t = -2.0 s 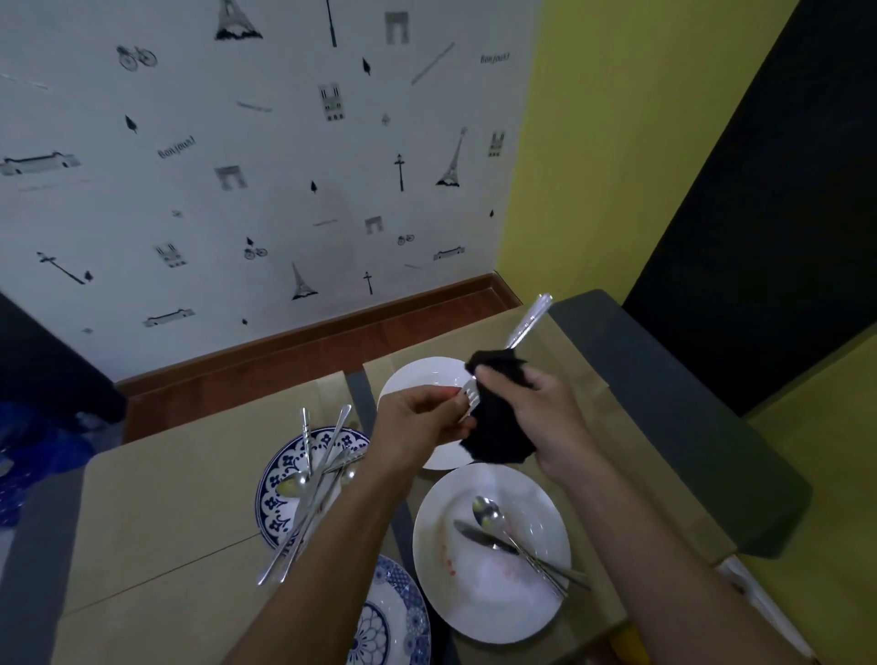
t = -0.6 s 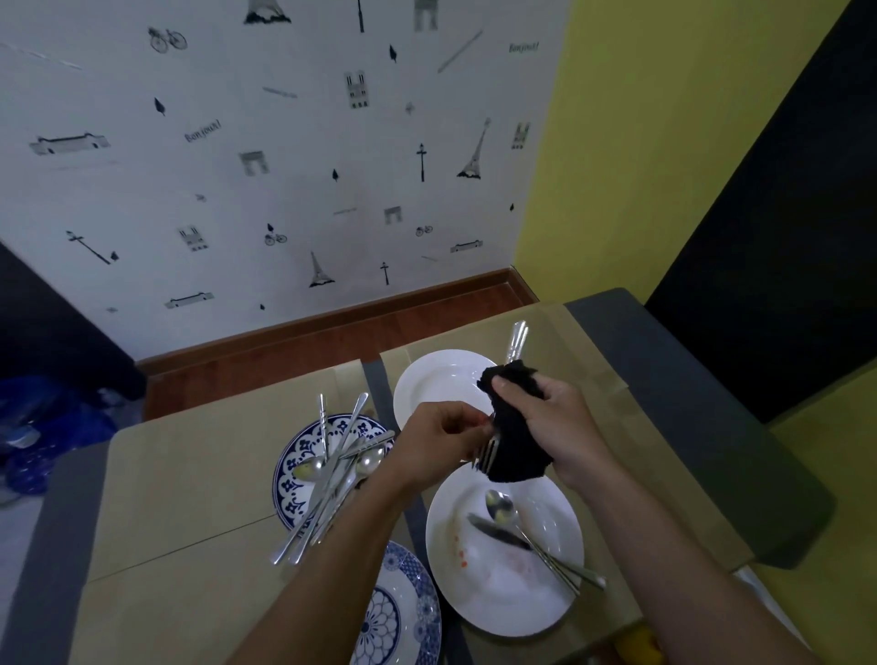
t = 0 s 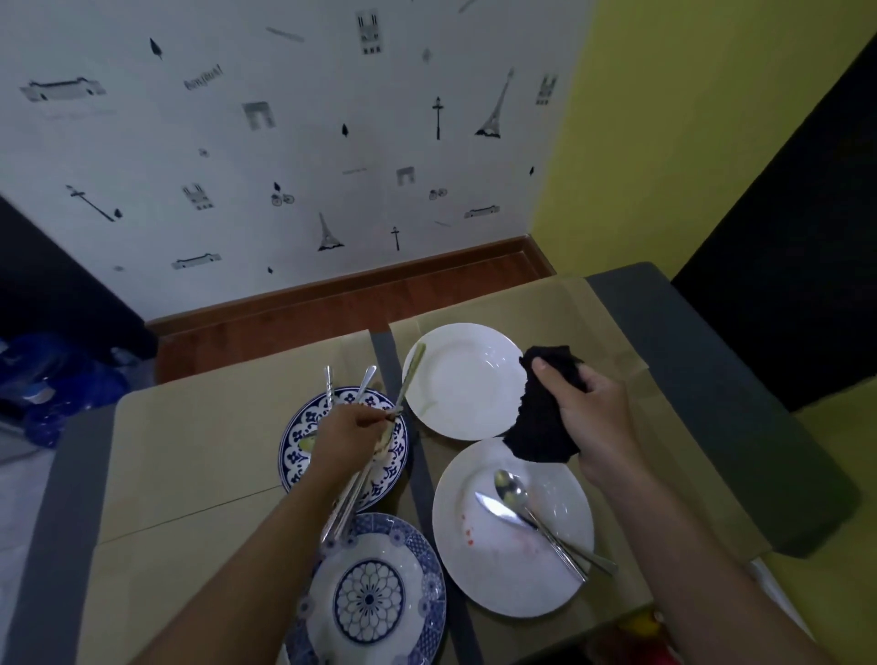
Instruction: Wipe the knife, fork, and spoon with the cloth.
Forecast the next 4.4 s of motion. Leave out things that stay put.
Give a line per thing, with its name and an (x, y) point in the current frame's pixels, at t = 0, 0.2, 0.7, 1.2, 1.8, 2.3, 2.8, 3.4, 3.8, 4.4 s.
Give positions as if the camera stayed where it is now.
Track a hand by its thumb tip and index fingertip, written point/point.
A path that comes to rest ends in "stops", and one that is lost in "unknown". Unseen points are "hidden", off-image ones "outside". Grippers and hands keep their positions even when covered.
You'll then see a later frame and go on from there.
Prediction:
black cloth: (543, 409) (540, 414) (534, 412) (549, 435) (595, 457) (616, 445) (612, 441) (563, 441) (523, 382) (539, 394)
silver fork: (401, 395) (375, 392) (369, 403) stops
silver spoon: (537, 522) (537, 522) (537, 522) (537, 522) (537, 522) (537, 522) (549, 510) (535, 435) (513, 419) (499, 403)
left hand: (386, 420)/(392, 412) (361, 418)/(364, 416) (358, 432)/(355, 429) (373, 433)/(371, 432) (526, 507)/(515, 518) (546, 508)/(539, 520) (544, 501)/(547, 513) (531, 427)/(546, 439) (513, 404)/(520, 431) (505, 395)/(516, 406)
right hand: (537, 362)/(536, 365) (529, 372)/(527, 376) (525, 371)/(521, 377) (540, 387)/(532, 393) (576, 408)/(572, 421) (594, 404)/(589, 418) (581, 415)/(580, 410) (535, 419)/(534, 421) (513, 367)/(512, 355) (536, 351)/(530, 364)

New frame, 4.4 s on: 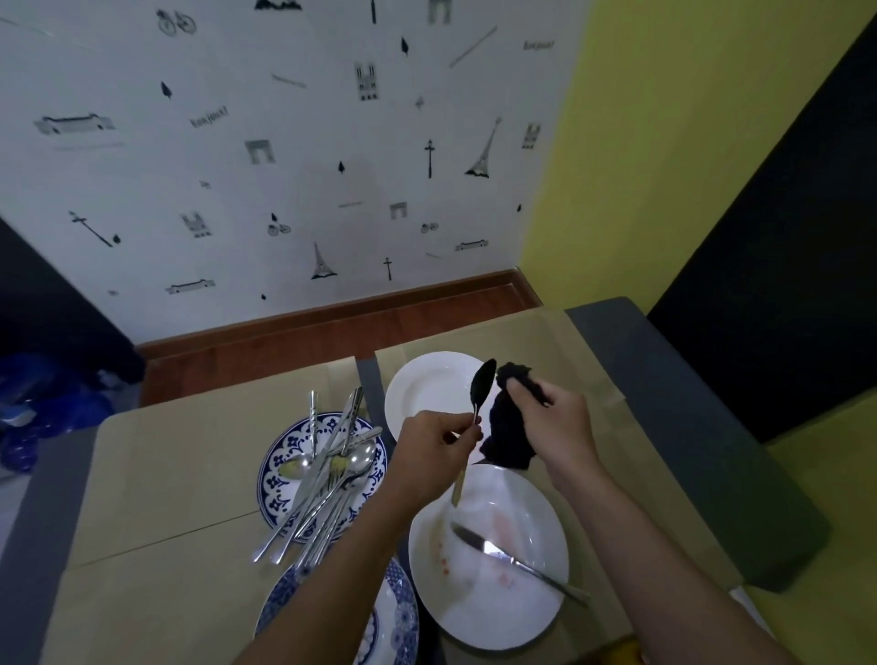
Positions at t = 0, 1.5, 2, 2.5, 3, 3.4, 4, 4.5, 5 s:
black cloth: (510, 420) (483, 428) (517, 467) (529, 415) (509, 408) (533, 372) (500, 405) (505, 413) (502, 391)
silver spoon: (471, 428) (488, 429) (468, 415) (502, 397) (511, 389) (480, 369) (490, 369) (492, 384) (429, 403)
left hand: (477, 420)/(488, 431) (455, 355)/(457, 343) (427, 361)/(426, 352) (432, 396)/(442, 397) (451, 401)/(451, 410) (431, 394)/(442, 396) (457, 403)/(463, 402) (465, 419)/(467, 433) (407, 438)/(416, 450)
right hand: (507, 379)/(502, 390) (453, 386)/(461, 409) (476, 430)/(478, 438) (532, 364)/(529, 384) (499, 375)/(504, 376) (542, 359)/(553, 331) (481, 373)/(484, 367) (477, 376)/(488, 372) (495, 357)/(504, 353)

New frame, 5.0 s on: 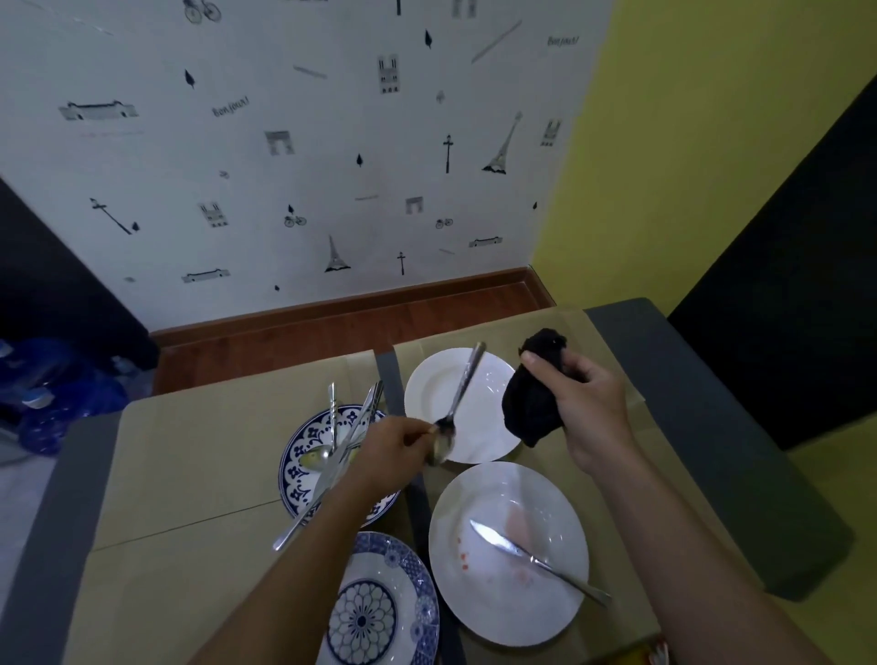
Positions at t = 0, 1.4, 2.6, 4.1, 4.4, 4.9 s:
black cloth: (533, 389) (511, 460) (544, 488) (512, 421) (523, 416) (512, 441)
silver spoon: (458, 399) (373, 429) stops
silver table knife: (537, 561) (537, 561) (540, 538) (502, 480) (516, 473) (513, 479)
left hand: (432, 433)/(441, 445) (404, 456)/(403, 450) (535, 539)/(546, 562) (507, 467)/(516, 490) (516, 469)/(516, 489) (512, 472)/(509, 497)
right hand: (527, 356)/(535, 351) (523, 445)/(499, 417) (541, 470)/(526, 444) (515, 383)/(505, 401) (531, 372)/(514, 393) (503, 423)/(497, 427)

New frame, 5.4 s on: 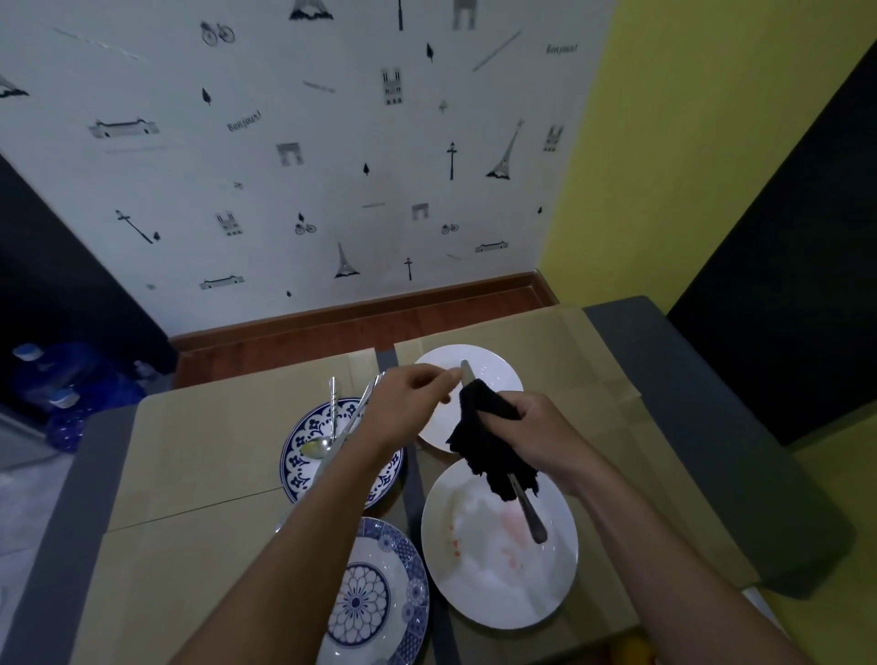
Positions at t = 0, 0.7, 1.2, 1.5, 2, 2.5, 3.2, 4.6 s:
black cloth: (488, 440) (523, 456) (543, 389) (537, 397) (547, 383) (528, 375) (468, 415) (450, 409)
silver table knife: (502, 452) (466, 402) (498, 367) (506, 382) (514, 390) (515, 380) (464, 367) (321, 414)
left hand: (453, 367)/(458, 391) (391, 353)/(408, 362) (425, 373)/(434, 369) (441, 384)/(449, 379) (452, 411)/(461, 397) (478, 430)/(477, 438) (438, 427)/(450, 423) (328, 453)/(327, 450)
right hand: (471, 405)/(471, 425) (501, 424)/(499, 448) (548, 351)/(542, 366) (540, 374)/(539, 381) (552, 370)/(546, 370) (525, 355)/(516, 355) (462, 398)/(451, 400) (448, 390)/(438, 399)

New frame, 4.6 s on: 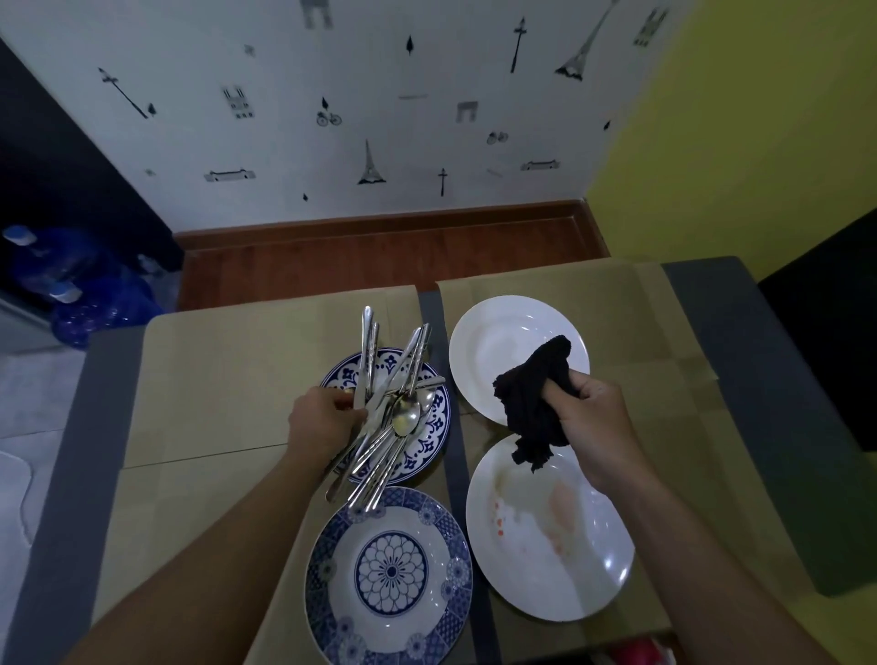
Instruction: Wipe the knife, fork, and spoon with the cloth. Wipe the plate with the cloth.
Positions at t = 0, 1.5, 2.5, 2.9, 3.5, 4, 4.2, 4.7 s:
black cloth: (533, 399) (667, 471) (668, 384) (663, 355) (670, 353) (630, 330) (622, 374) (637, 385)
silver table knife: (363, 373) (373, 391) stops
large white plate: (550, 528) (598, 507) (648, 390) (707, 426) (656, 406) (678, 423) (656, 413) (648, 417)
left hand: (365, 410)/(363, 406) (550, 445)/(553, 444) (545, 324)/(574, 328) (593, 335)/(636, 344) (550, 323)/(585, 351) (570, 327)/(599, 376) (544, 317)/(578, 370) (540, 328)/(576, 362)
right hand: (531, 374)/(519, 385) (668, 477)/(669, 506) (666, 397)/(658, 387) (632, 354)/(628, 308) (675, 363)/(647, 372) (614, 350)/(637, 281) (619, 383)/(612, 323) (646, 368)/(654, 366)

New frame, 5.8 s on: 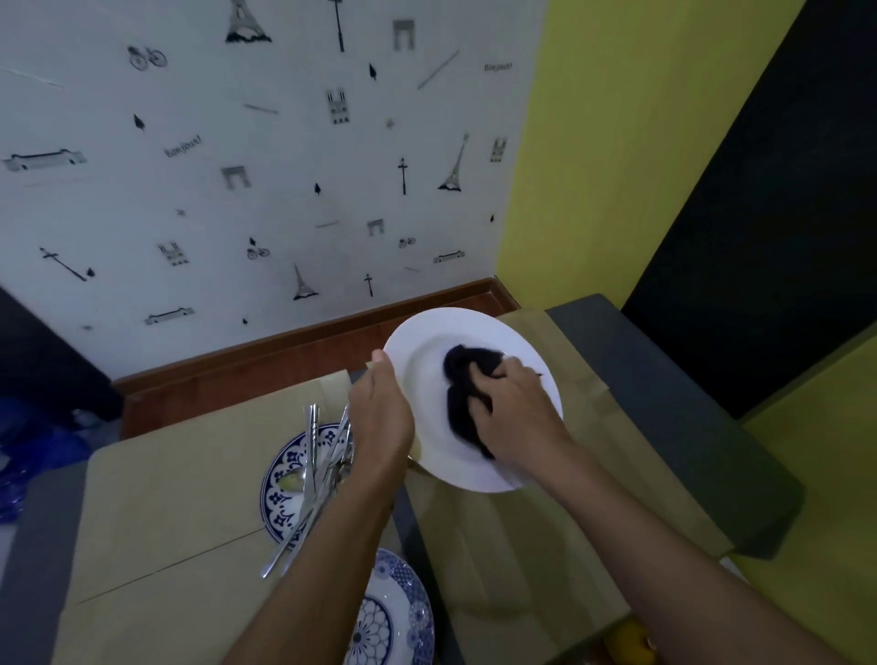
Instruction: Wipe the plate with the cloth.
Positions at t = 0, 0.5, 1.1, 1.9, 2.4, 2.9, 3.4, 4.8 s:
black cloth: (471, 392) (473, 382) (474, 362) (508, 373) (438, 407) (520, 473) (553, 440) (557, 398)
large white plate: (471, 399) (493, 407) (506, 407) (479, 389) (482, 390) (482, 438) (514, 529) (522, 532)
left hand: (377, 350)/(411, 381) (399, 350)/(423, 394) (409, 342)/(432, 385) (390, 342)/(417, 384) (387, 344)/(422, 367) (406, 394)/(431, 409) (457, 478)/(465, 484) (534, 368)/(561, 355)
right hand: (474, 391)/(470, 358) (472, 383)/(477, 350) (480, 372)/(481, 330) (504, 387)/(520, 339) (441, 407)/(423, 363) (528, 428)/(530, 446) (576, 427)/(571, 434) (571, 420)/(584, 375)

